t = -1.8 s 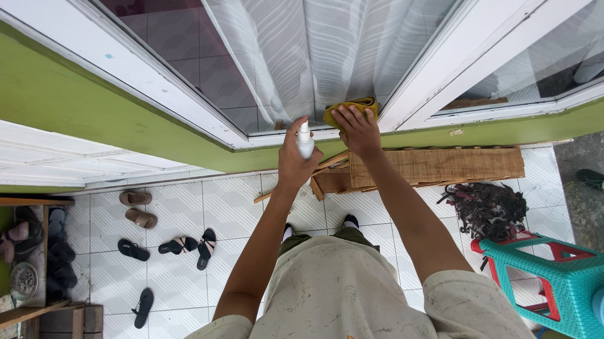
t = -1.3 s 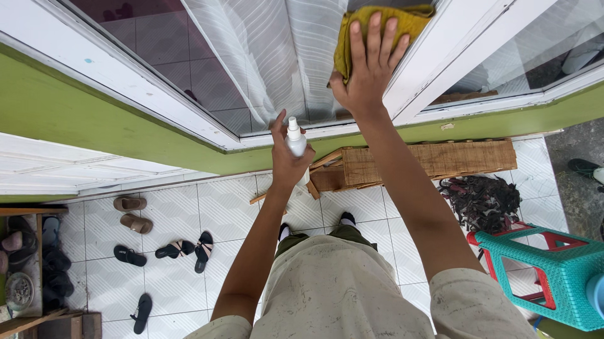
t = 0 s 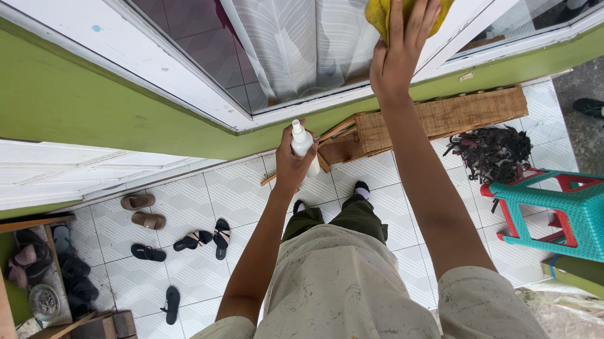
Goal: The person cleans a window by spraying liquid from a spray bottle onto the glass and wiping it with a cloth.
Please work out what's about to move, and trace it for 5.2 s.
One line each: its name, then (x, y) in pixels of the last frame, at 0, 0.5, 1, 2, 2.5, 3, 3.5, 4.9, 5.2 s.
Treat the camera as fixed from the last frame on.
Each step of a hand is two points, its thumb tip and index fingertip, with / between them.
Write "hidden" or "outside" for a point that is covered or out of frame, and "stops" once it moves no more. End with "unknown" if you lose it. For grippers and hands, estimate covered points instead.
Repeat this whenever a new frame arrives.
white spray bottle: (303, 144) (307, 148) (311, 137) (316, 134) (304, 135) (305, 135) (306, 132) (297, 134) (298, 129)
yellow cloth: (406, 13) (382, 61) (382, 5) (357, 60) (382, 12) (353, 79) (371, 17) (321, 71) (382, 27)
left hand: (316, 144)/(303, 121) (321, 148)/(310, 125) (323, 136)/(311, 113) (326, 123)/(317, 111) (315, 127)/(308, 116) (316, 127)/(308, 114) (317, 122)/(309, 110) (306, 124)/(296, 111) (304, 117)/(293, 104)
right hand: (385, 43)/(395, 0) (368, 89)/(371, 56) (364, 35)/(366, 2) (350, 81)/(344, 61) (371, 42)/(365, 12) (351, 95)/(344, 73) (359, 44)/(353, 18) (329, 89)/(311, 72) (369, 58)/(368, 28)

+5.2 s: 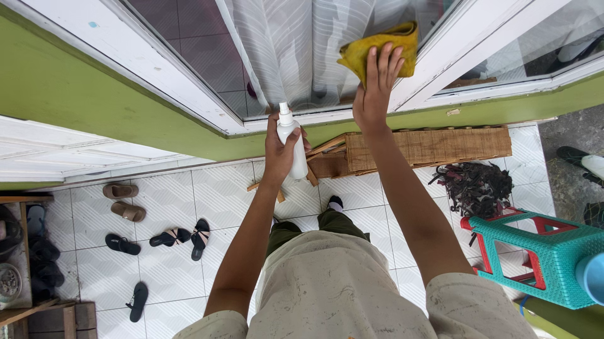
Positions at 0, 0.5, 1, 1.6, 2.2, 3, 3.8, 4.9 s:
white spray bottle: (292, 139) (284, 142) (268, 140) (245, 152) (231, 158) (214, 165) (205, 168) (221, 165)
yellow cloth: (380, 54) (355, 79) (305, 83) (277, 86) (248, 72) (259, 108) (253, 106) (242, 103)
left hand: (299, 128)/(290, 115) (293, 129)/(285, 115) (274, 125)/(267, 110) (250, 139)/(243, 125) (236, 145)/(231, 132) (218, 150)/(213, 139) (209, 154)/(205, 142) (228, 154)/(225, 142)
right hand: (366, 81)/(367, 54) (353, 97)/(346, 73) (307, 103)/(292, 82) (284, 106)/(261, 86) (256, 94)/(229, 75) (262, 124)/(237, 106) (257, 120)/(233, 104) (251, 126)/(231, 102)

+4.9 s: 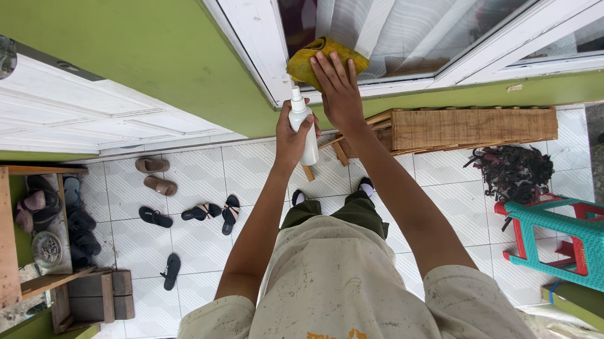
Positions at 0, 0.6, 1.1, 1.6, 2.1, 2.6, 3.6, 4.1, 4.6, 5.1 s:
white spray bottle: (303, 127) (344, 120) (354, 111) (358, 113) (355, 114) (354, 122) (365, 140) (363, 140) (386, 131) (383, 131)
yellow cloth: (326, 62) (455, 60) (377, 65) (448, 52) (386, 65) (401, 91) (410, 121) (406, 125) (394, 129) (394, 130)
left hand: (313, 115)/(308, 103) (355, 110)/(350, 99) (366, 103)/(360, 93) (368, 102)/(362, 92) (366, 101)/(358, 90) (363, 111)/(356, 100) (376, 123)/(372, 110) (380, 130)/(376, 120) (410, 136)/(386, 121) (399, 137)/(383, 121)
right hand: (330, 89)/(317, 60) (431, 80)/(462, 47) (380, 90)/(375, 62) (435, 77)/(443, 47) (392, 90)/(383, 61) (411, 103)/(407, 89) (435, 121)/(417, 111) (440, 117)/(410, 113) (404, 125)/(391, 121) (399, 128)/(391, 118)

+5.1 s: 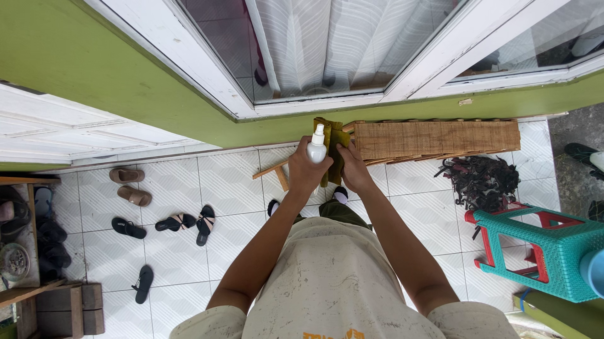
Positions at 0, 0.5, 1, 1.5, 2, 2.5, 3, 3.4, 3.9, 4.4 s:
white spray bottle: (316, 151) (326, 150) (304, 158) (307, 162) (321, 164) (313, 162) (305, 156) (312, 153) (320, 135) (325, 115)
yellow cloth: (331, 149) (326, 145) (340, 145) (340, 141) (353, 145) (369, 144) (379, 146) (386, 144) (389, 151) (391, 159)
left hand: (330, 157)/(317, 142) (339, 157)/(328, 142) (318, 150)/(310, 140) (321, 157)/(319, 144) (338, 165)/(333, 148) (329, 161)/(321, 144) (301, 140)/(302, 120) (306, 140)/(299, 112) (330, 133)/(311, 100) (334, 114)/(318, 90)
right hand: (339, 146)/(333, 136) (342, 137)/(329, 137) (354, 135)/(346, 127) (358, 143)/(343, 135) (370, 133)/(339, 125) (407, 129)/(360, 115) (411, 134)/(376, 119) (417, 133)/(383, 118) (421, 140)/(386, 124) (420, 144)/(389, 133)

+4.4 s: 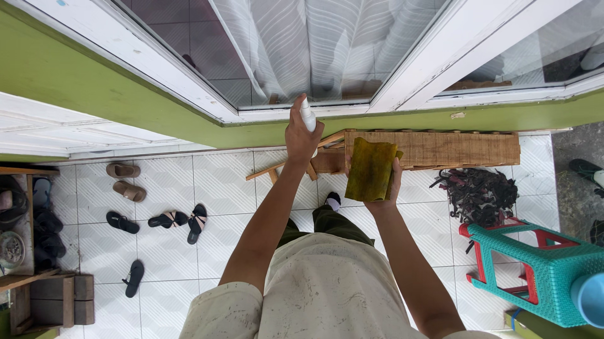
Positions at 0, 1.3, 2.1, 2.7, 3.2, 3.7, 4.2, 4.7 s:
white spray bottle: (308, 121) (273, 165) (290, 128) (295, 121) (295, 121) (296, 110) (306, 125) (312, 111)
yellow cloth: (371, 169) (321, 80) (312, 92) (320, 94) (314, 99) (314, 84) (322, 103) (333, 90)
left hand: (318, 120)/(301, 96) (283, 167)/(257, 142) (289, 103)/(294, 105) (289, 92)/(293, 98) (290, 96)/(291, 100) (297, 85)/(299, 90) (308, 101)/(306, 106) (315, 88)/(316, 92)
right hand: (399, 157)/(370, 143) (302, 94)/(306, 72) (308, 104)/(293, 95) (319, 118)/(307, 110) (332, 89)/(318, 99) (328, 83)/(320, 85) (333, 97)/(326, 103) (351, 88)/(340, 92)

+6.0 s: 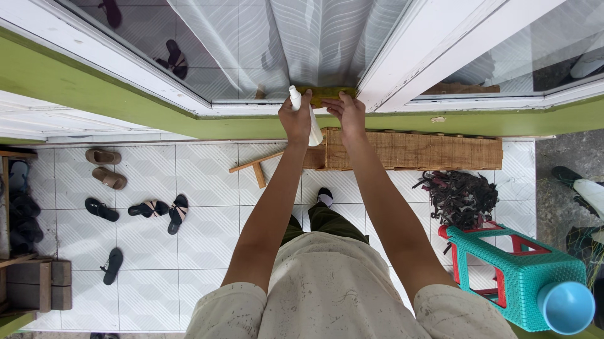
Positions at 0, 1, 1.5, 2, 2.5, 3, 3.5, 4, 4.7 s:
white spray bottle: (305, 116) (308, 111) (297, 100) (294, 105) (293, 89) (289, 99) (288, 102) (290, 91) (283, 110)
yellow cloth: (326, 96) (326, 92) (319, 81) (318, 88) (321, 75) (316, 86) (316, 85) (316, 76) (310, 100)
left hand: (309, 91)/(310, 99) (309, 87)/(310, 92) (301, 75)/(304, 81) (300, 79)/(302, 85) (304, 68)/(305, 79) (299, 77)/(301, 84) (297, 78)/(298, 85) (297, 69)/(298, 75) (291, 91)/(290, 99)
right hand: (343, 90)/(334, 96) (344, 87)/(333, 93) (344, 77)/(328, 81) (337, 79)/(327, 86) (345, 72)/(334, 79) (338, 75)/(327, 86) (337, 77)/(327, 84) (341, 69)/(330, 76) (326, 94)/(320, 96)

